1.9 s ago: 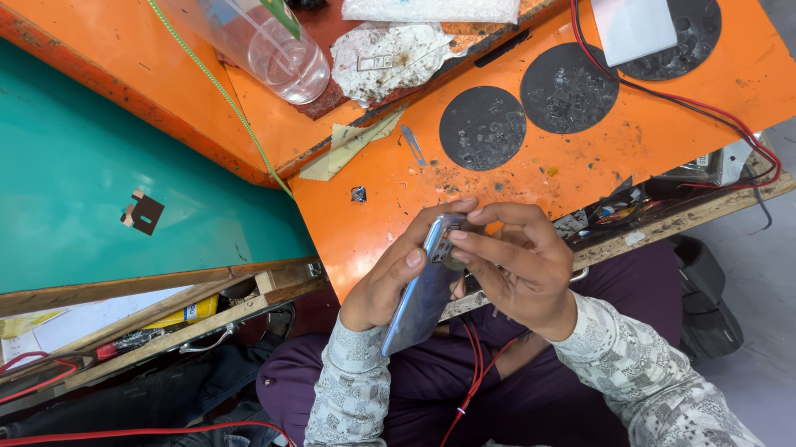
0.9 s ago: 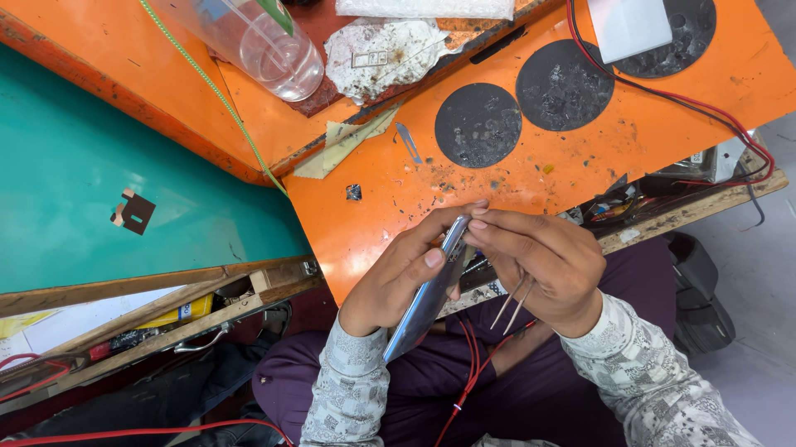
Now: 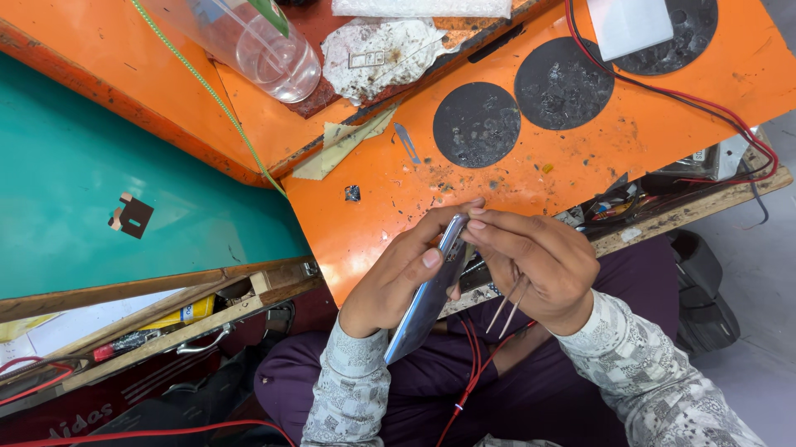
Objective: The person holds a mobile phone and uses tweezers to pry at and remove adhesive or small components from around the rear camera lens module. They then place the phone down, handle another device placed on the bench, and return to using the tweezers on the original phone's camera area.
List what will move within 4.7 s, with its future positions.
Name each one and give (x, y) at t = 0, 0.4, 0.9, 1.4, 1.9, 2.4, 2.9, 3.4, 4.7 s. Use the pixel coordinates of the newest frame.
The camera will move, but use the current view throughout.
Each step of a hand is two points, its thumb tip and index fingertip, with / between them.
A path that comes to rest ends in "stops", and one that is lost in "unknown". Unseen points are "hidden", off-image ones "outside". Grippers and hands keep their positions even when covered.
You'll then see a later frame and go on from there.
metal tweezers: (509, 305) (507, 299) (512, 310) (502, 300) (493, 294) (514, 307) (511, 303) (509, 298) (513, 290)
left hand: (436, 252)/(475, 209) (428, 245)/(471, 202) (434, 249)/(473, 199) (452, 255)/(475, 201) (452, 258)/(478, 205) (425, 246)/(469, 197) (411, 242)/(460, 194) (433, 245)/(468, 202) (436, 245)/(469, 202)
right hand: (472, 232)/(475, 222) (469, 226)/(477, 217) (476, 235)/(499, 214) (471, 240)/(508, 235) (473, 251)/(506, 242) (497, 242)/(507, 235) (460, 247)/(474, 227) (464, 241)/(467, 228) (466, 232)/(470, 221)

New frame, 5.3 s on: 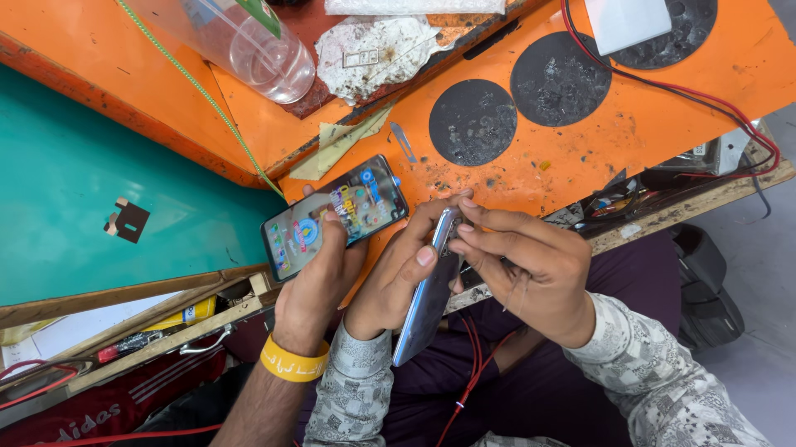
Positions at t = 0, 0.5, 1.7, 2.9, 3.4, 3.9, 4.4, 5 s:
blue phone back housing: (427, 288) (428, 287) (434, 290) (405, 324) (380, 333) (400, 409) (401, 382) (309, 406)
metal tweezers: (520, 288) hidden (488, 288) (461, 29) hidden hidden hidden hidden
bubble wrap sheet: (414, 5) (414, 5) (414, 5) outside (430, 33) (405, 246) (421, 237) (399, 197)
black phone with open back: (335, 219) (335, 219) (335, 219) (335, 219) (335, 219) (335, 219) (352, 202) (393, 245)
left hand: (428, 247)/(462, 201) (427, 246)/(465, 200) (439, 255)/(463, 194) (398, 308)/(466, 234) (351, 319)/(446, 239) (421, 397)/(404, 286) (425, 356)/(392, 270) (324, 378)/(354, 308)
right hand: (460, 243)/(465, 227) (459, 240)/(464, 226) (463, 254)/(488, 232) (482, 12)/outside (529, 55)/(532, 47) (414, 222)/(389, 192) (388, 208)/(367, 155) (436, 245)/(412, 241)

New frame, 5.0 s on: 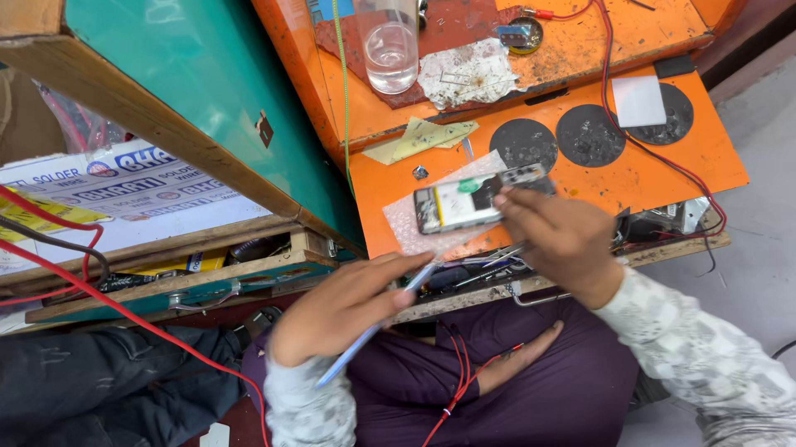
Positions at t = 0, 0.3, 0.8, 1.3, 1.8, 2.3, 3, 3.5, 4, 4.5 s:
blue phone back housing: (373, 329) (347, 334) (400, 278) (460, 256) (464, 252) stops
metal tweezers: hidden hidden (504, 222) (505, 220) (498, 222) (499, 229) (490, 233) (500, 223) (495, 232) (500, 224)
black phone with open back: (483, 199) (456, 215) (458, 184) (470, 179) stops
left hand: (405, 297)/(425, 253) (360, 294)/(402, 254) (381, 230)/(435, 212) (445, 211)/(484, 193) (449, 209)/(482, 189) (453, 211)/(484, 191) stops
right hand: (508, 211)/(495, 200) (496, 252)/(475, 221) (487, 218)/(500, 180) (516, 229)/(513, 210) (511, 231)/(507, 214) (510, 235)/(503, 219) (515, 242)/(507, 221) stops

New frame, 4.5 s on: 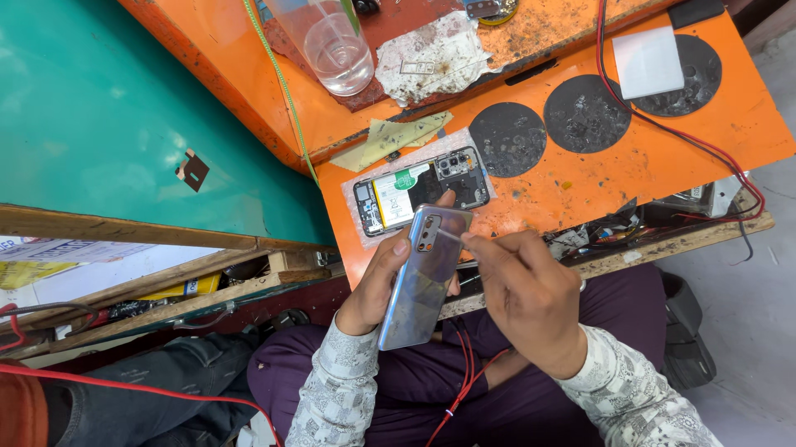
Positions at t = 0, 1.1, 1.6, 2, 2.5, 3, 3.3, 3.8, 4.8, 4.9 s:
blue phone back housing: (424, 278) (413, 277) (422, 281) (424, 282) (420, 280) (420, 281) (420, 283) (424, 286) (402, 284) (407, 278)
metal tweezers: (459, 240) (454, 311) (464, 288) (469, 295) (460, 309) (467, 269) (458, 237) (462, 241) (463, 236) (452, 234)
left hand: (401, 238)/(448, 202) (390, 230)/(447, 207) (404, 242)/(450, 208) (407, 243)/(452, 207) (400, 240)/(451, 208) (398, 241)/(449, 204) (400, 243)/(453, 206) (409, 251)/(455, 212) (378, 232)/(441, 205) (387, 234)/(442, 203)
right hand: (480, 259)/(467, 240) (423, 331)/(423, 248) (427, 310)/(441, 243) (428, 316)/(441, 246) (426, 335)/(422, 261) (450, 293)/(449, 231) (461, 245)/(457, 222) (464, 248)/(456, 226) (471, 245)/(463, 222) (466, 246)/(458, 226)

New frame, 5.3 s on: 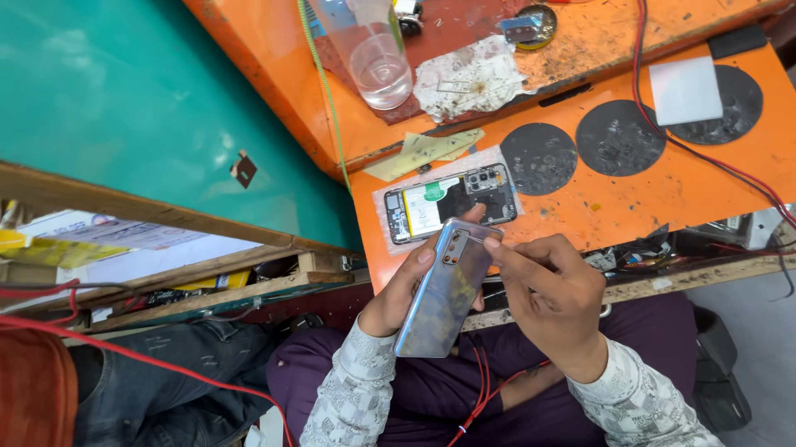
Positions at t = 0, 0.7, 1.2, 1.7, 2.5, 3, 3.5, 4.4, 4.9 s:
blue phone back housing: (446, 288) (450, 293) (451, 291) (450, 292) (449, 294) (452, 297) (462, 304) (485, 315) (479, 317)
metal tweezers: (485, 243) (500, 253) (507, 258) (522, 267) (518, 265) (534, 271) (558, 306) (558, 311) (554, 305)
left hand: (431, 248)/(478, 212) (439, 253)/(487, 221) (435, 254)/(485, 218) (437, 256)/(485, 222) (435, 258)/(487, 224) (439, 260)/(492, 230) (456, 277)/(495, 233) (496, 301)/(505, 237) (489, 296)/(506, 236)
right hand: (504, 259)/(492, 240) (500, 263)/(482, 243) (505, 269)/(487, 245) (510, 277)/(478, 243) (501, 274)/(484, 249) (502, 276)/(484, 250) (500, 272)/(532, 239) (509, 280)/(560, 260) (503, 285)/(545, 263)

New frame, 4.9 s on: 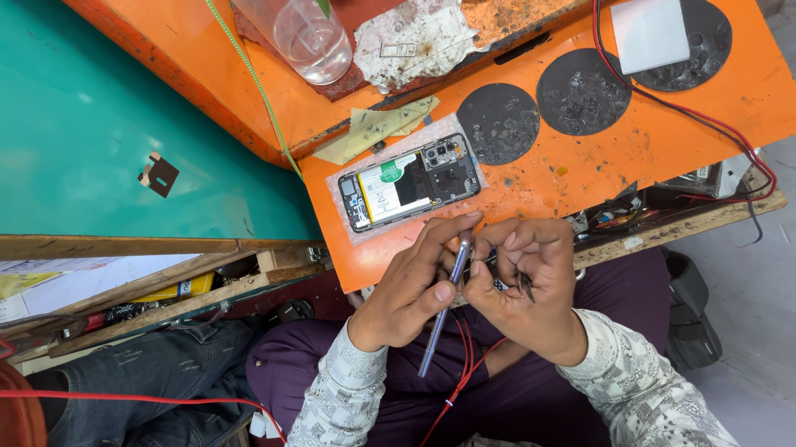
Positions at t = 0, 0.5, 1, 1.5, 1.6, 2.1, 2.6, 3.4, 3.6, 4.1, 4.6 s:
blue phone back housing: (444, 309) (431, 296) (439, 306) (450, 305) (450, 304) (449, 303) (437, 292) (419, 293) stops
metal tweezers: (525, 286) (538, 281) (542, 292) (540, 286) (537, 286) (529, 278) (536, 283) (493, 296) (491, 298) (491, 303) (487, 305)
left hand: (451, 288)/(470, 214) (420, 266)/(466, 209) (443, 279)/(468, 211) (456, 291)/(470, 208) (458, 288)/(470, 208) (453, 283)/(472, 208) (423, 263)/(461, 198) (408, 255)/(458, 203) stops
right hand: (471, 267)/(512, 242) (492, 260)/(497, 240) (473, 257)/(536, 198) (478, 259)/(528, 230) (477, 257)/(525, 236) (472, 255)/(516, 237) (488, 269)/(495, 250) (444, 254)/(448, 237) (443, 255)/(448, 238) (442, 259)/(447, 245) (439, 260)/(438, 241)

